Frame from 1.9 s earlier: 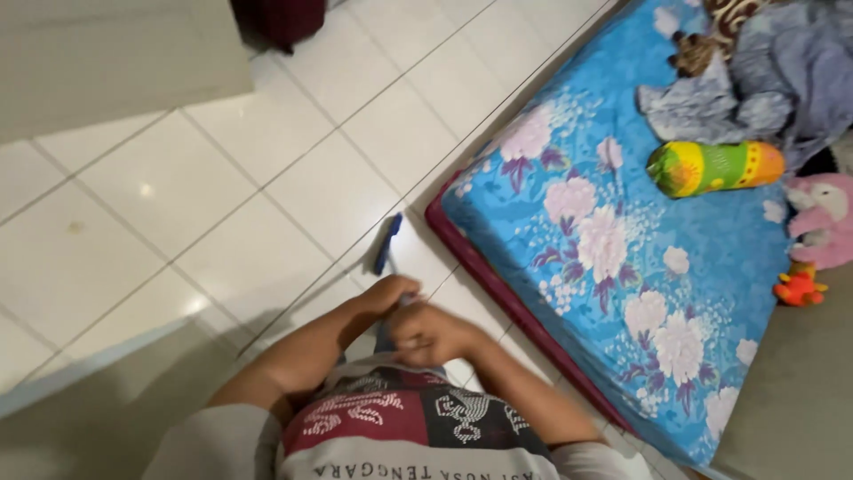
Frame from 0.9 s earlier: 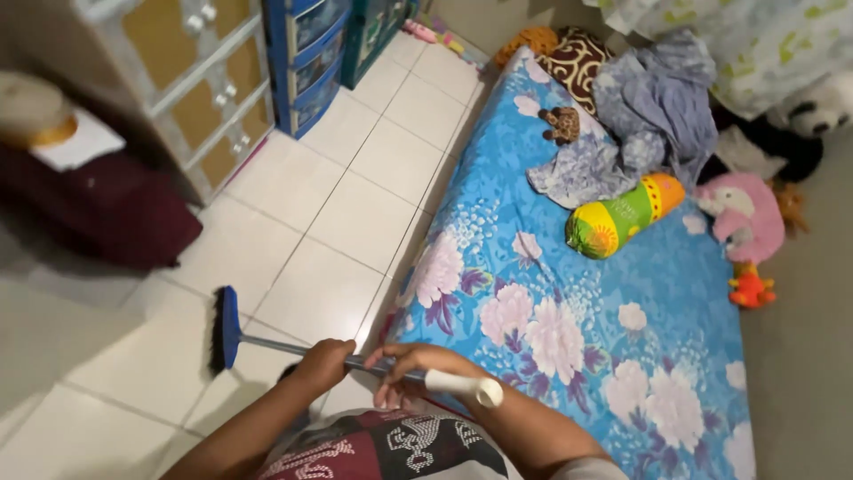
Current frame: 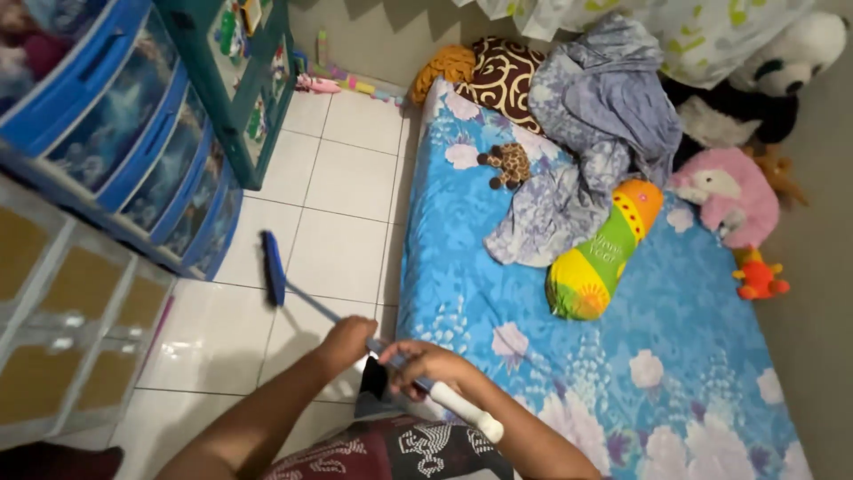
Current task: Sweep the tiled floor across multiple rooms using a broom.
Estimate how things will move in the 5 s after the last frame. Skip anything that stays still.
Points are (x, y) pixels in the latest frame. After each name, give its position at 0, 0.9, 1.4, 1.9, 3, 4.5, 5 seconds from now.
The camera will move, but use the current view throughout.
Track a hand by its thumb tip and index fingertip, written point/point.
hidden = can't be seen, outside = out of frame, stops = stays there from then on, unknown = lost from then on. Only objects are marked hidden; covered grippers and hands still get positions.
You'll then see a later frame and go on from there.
blue broom with grey handle: (328, 315) (400, 77) (437, 52) (444, 46) (413, 52) (437, 37) (417, 38)
left hand: (369, 342)/(371, 335) (405, 122)/(417, 102) (409, 61)/(407, 58) (400, 59)/(397, 57) (387, 46)/(386, 46) (426, 47)/(418, 50) (401, 56)/(394, 60)
right hand: (402, 383)/(382, 361) (413, 125)/(419, 124) (443, 66)/(445, 71) (459, 60)/(459, 63) (421, 64)/(420, 62) (460, 50)/(456, 54) (446, 54)/(443, 59)

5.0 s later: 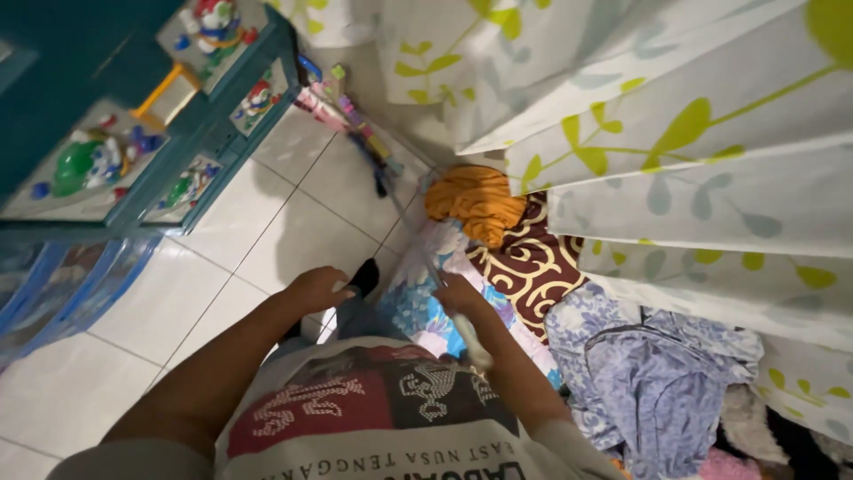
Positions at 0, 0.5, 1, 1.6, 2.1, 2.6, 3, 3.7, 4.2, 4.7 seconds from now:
blue broom with grey handle: (413, 232) (395, 316) (306, 358) (277, 334) (219, 226) (230, 274) (277, 207) (189, 309) (79, 370) outside
left hand: (350, 296)/(346, 281) (269, 358)/(268, 342) (252, 399)/(249, 379) (249, 395)/(244, 355) (332, 209)/(328, 201) (303, 235)/(299, 239) (339, 179)/(332, 187) (231, 262)/(223, 265) (144, 296)/(139, 295) outside
right hand: (433, 294)/(433, 280) (410, 372)/(413, 345) (351, 422)/(347, 393) (302, 361)/(306, 352) (300, 261)/(244, 298) (309, 257)/(309, 246) (341, 231)/(342, 212) (264, 325)/(252, 303) (101, 402)/(78, 378) outside

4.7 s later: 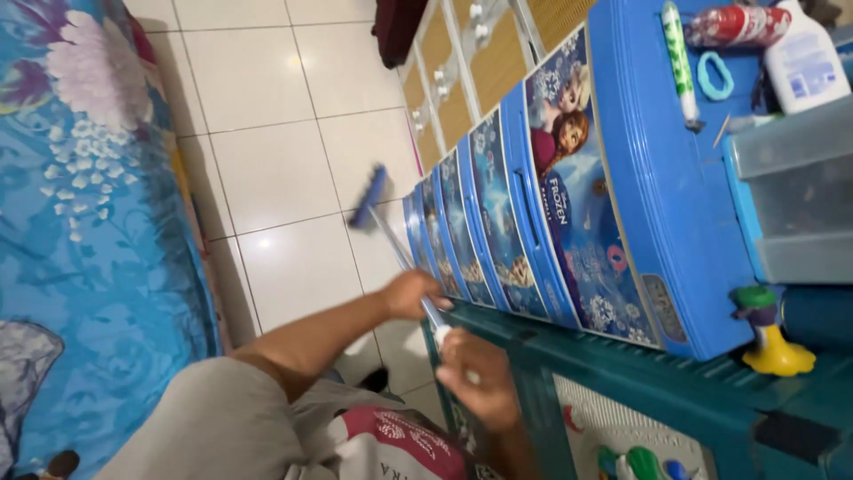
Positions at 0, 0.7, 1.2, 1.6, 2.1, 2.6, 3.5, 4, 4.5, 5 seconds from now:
blue broom with grey handle: (404, 261) (333, 359) (325, 335) (267, 336) (218, 182) (275, 187) (339, 95) (364, 22) outside outside
left hand: (445, 306)/(429, 302) (399, 311)/(383, 326) (353, 298)/(343, 314) (338, 292)/(331, 312) (277, 201)/(260, 208) (316, 202)/(313, 216) (352, 164)/(349, 157) (370, 103)/(368, 97) (365, 30)/(353, 23) outside
right hand: (440, 360)/(448, 361) (470, 372)/(441, 369) (354, 400)/(373, 377) (353, 396)/(380, 367) (235, 265)/(244, 257) (253, 228)/(287, 219) (320, 110)/(347, 117) outside/(316, 4) outside outside

